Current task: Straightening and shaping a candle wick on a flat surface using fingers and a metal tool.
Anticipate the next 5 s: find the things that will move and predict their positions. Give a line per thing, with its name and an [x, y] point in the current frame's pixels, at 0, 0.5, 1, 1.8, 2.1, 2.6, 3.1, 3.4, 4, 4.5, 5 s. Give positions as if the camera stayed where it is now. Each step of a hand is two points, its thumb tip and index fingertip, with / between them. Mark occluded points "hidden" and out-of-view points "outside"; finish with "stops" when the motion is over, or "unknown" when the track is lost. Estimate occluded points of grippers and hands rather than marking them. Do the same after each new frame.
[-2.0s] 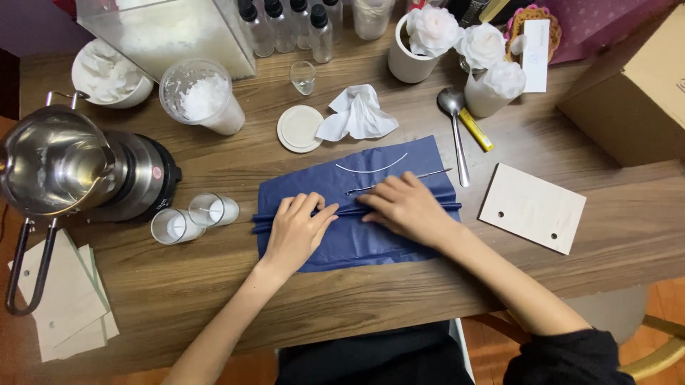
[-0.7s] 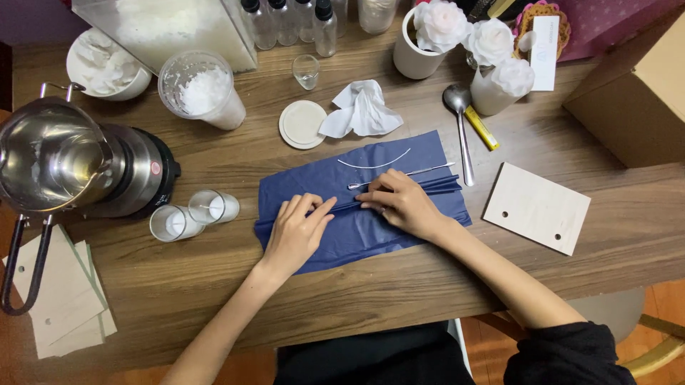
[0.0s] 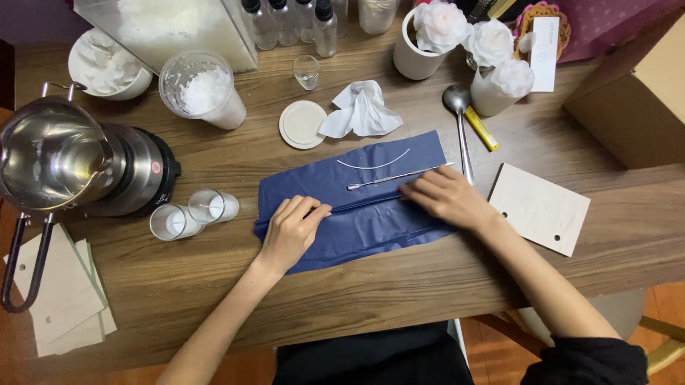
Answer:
left hand: [324, 210]/[327, 213] [308, 214]/[312, 217] [276, 225]/[279, 227] [258, 217]/[261, 230] [312, 224]/[309, 198] [339, 206]/[345, 203] [303, 206]/[304, 206] [312, 210]/[311, 199] [319, 201]/[320, 202] [351, 201]/[351, 198] [337, 200]/[335, 203]
right hand: [404, 190]/[407, 192] [450, 180]/[447, 184] [452, 174]/[453, 183] [456, 180]/[455, 188] [426, 196]/[435, 190] [368, 197]/[375, 206] [422, 178]/[426, 182] [435, 180]/[438, 186] [410, 182]/[418, 190] [362, 195]/[373, 201] [358, 193]/[370, 199]

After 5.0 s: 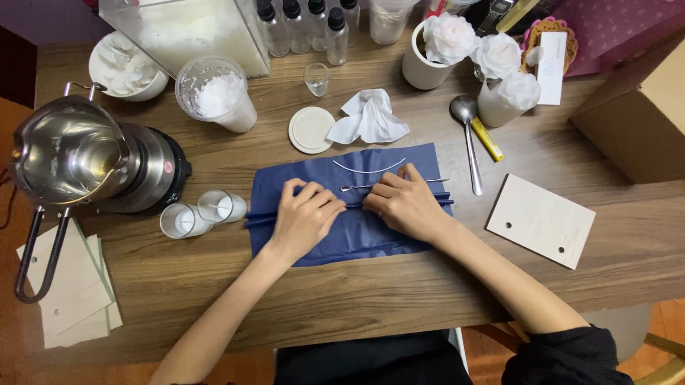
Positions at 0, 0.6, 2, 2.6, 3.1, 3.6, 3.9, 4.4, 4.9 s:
white candle wick: [369, 172] [369, 172] [369, 172] [369, 172] [366, 171] [361, 215] [352, 220] [349, 234] [348, 245]
left hand: [342, 204]/[340, 206] [273, 222]/[276, 222] [343, 233]/[344, 206] [341, 232]/[341, 198] [351, 194]/[352, 171] [340, 222]/[342, 213] [326, 223]/[329, 221] [316, 233]/[320, 241] [323, 231]/[328, 231]
right hand: [363, 197]/[375, 203] [373, 201]/[380, 203] [429, 216]/[429, 194] [418, 174]/[417, 172] [400, 162]/[402, 164] [397, 208]/[398, 209] [389, 211]/[387, 215] [390, 235]/[391, 239] [392, 235]/[389, 240]

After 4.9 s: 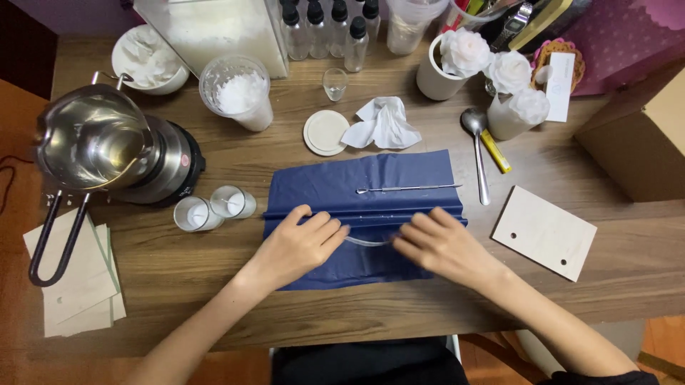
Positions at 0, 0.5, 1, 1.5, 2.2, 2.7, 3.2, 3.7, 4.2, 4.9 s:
white candle wick: [368, 243] [371, 230] [363, 226] [371, 226] [371, 220] [374, 220] [368, 221] [367, 220] [366, 218] [363, 213]
left hand: [337, 231]/[341, 231] [336, 229]/[341, 229] [326, 218]/[334, 217] [330, 227]/[335, 225] [347, 234]/[348, 199] [342, 227]/[344, 208] [343, 241]/[344, 219] [339, 223]/[339, 222] [339, 224]/[343, 213] [343, 222]/[347, 212]
right hand: [403, 238]/[400, 243] [409, 220]/[409, 230] [398, 233]/[404, 241] [402, 218]/[412, 226] [406, 215]/[404, 218] [400, 227]/[402, 208] [391, 231]/[389, 218] [386, 221]/[391, 221] [390, 218]/[390, 218] [375, 219]/[379, 207]

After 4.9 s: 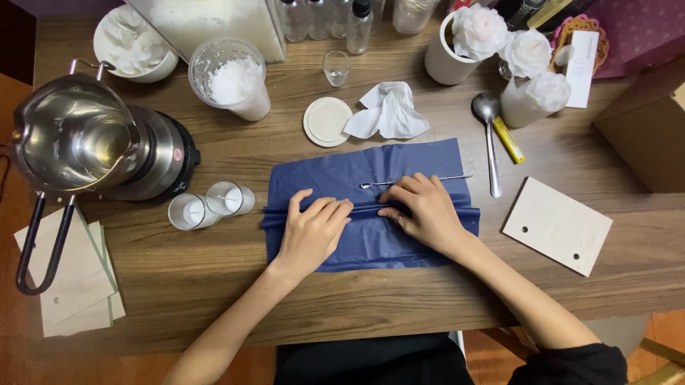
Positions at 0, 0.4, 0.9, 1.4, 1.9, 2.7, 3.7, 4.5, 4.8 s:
dark blue pleated sheet: [369, 209] [369, 212] [368, 211] [368, 212] [365, 213] [362, 219] [351, 224] [360, 223] [361, 221]
white candle wick: [368, 207] [372, 211] [382, 210] [367, 213] [376, 199] [411, 183] stops
steel melting pot with black handle: [77, 134] [77, 134] [77, 134] [77, 134] [77, 134] [77, 134] [253, 89] [377, 140] [382, 139]
left hand: [347, 216]/[351, 207] [344, 223]/[348, 203] [343, 222]/[346, 215] [343, 222]/[343, 210] [343, 221]/[344, 212] [343, 217]/[341, 214] [336, 221]/[335, 217] stops
right hand: [381, 214]/[385, 201] [399, 223]/[404, 212] [420, 217]/[425, 211] [388, 211]/[390, 200] [390, 201]/[400, 199] [40, 233]/[59, 232] [296, 212]/[293, 211] [397, 232]/[391, 223] [388, 223]/[377, 212]

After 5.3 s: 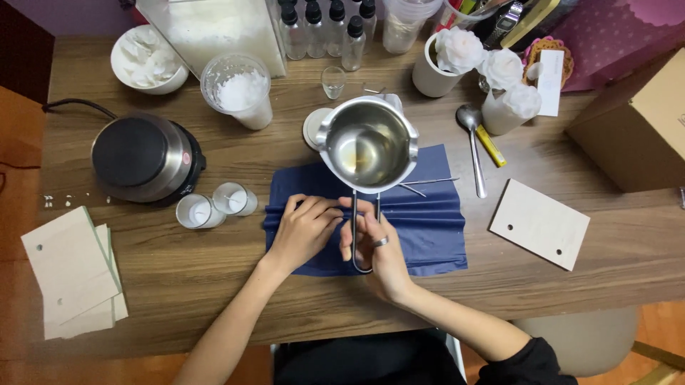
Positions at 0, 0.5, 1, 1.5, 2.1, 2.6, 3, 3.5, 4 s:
steel melting pot with black handle: [368, 144] [390, 140] [408, 153] [398, 162] [387, 168] [386, 168] [384, 170] [381, 172] [378, 174]
right hand: [369, 211]/[341, 198] [409, 223]/[399, 196] [448, 208]/[438, 199] [435, 208]/[432, 201] [427, 208]/[422, 203] stops

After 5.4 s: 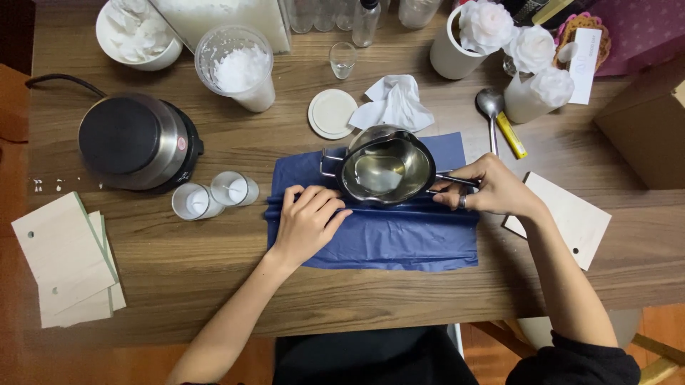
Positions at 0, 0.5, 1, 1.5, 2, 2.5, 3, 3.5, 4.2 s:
steel melting pot with black handle: [386, 166] [385, 166] [384, 166] [384, 166] [384, 166] [384, 166] [385, 167] [399, 153] [385, 166]
right hand: [437, 203]/[432, 195] [437, 204]/[431, 194] [434, 203]/[429, 192] [435, 202]/[429, 191] [439, 201]/[433, 193] [439, 203]/[437, 197] [438, 204]/[435, 195] [448, 195]/[444, 188] [437, 202]/[435, 195]

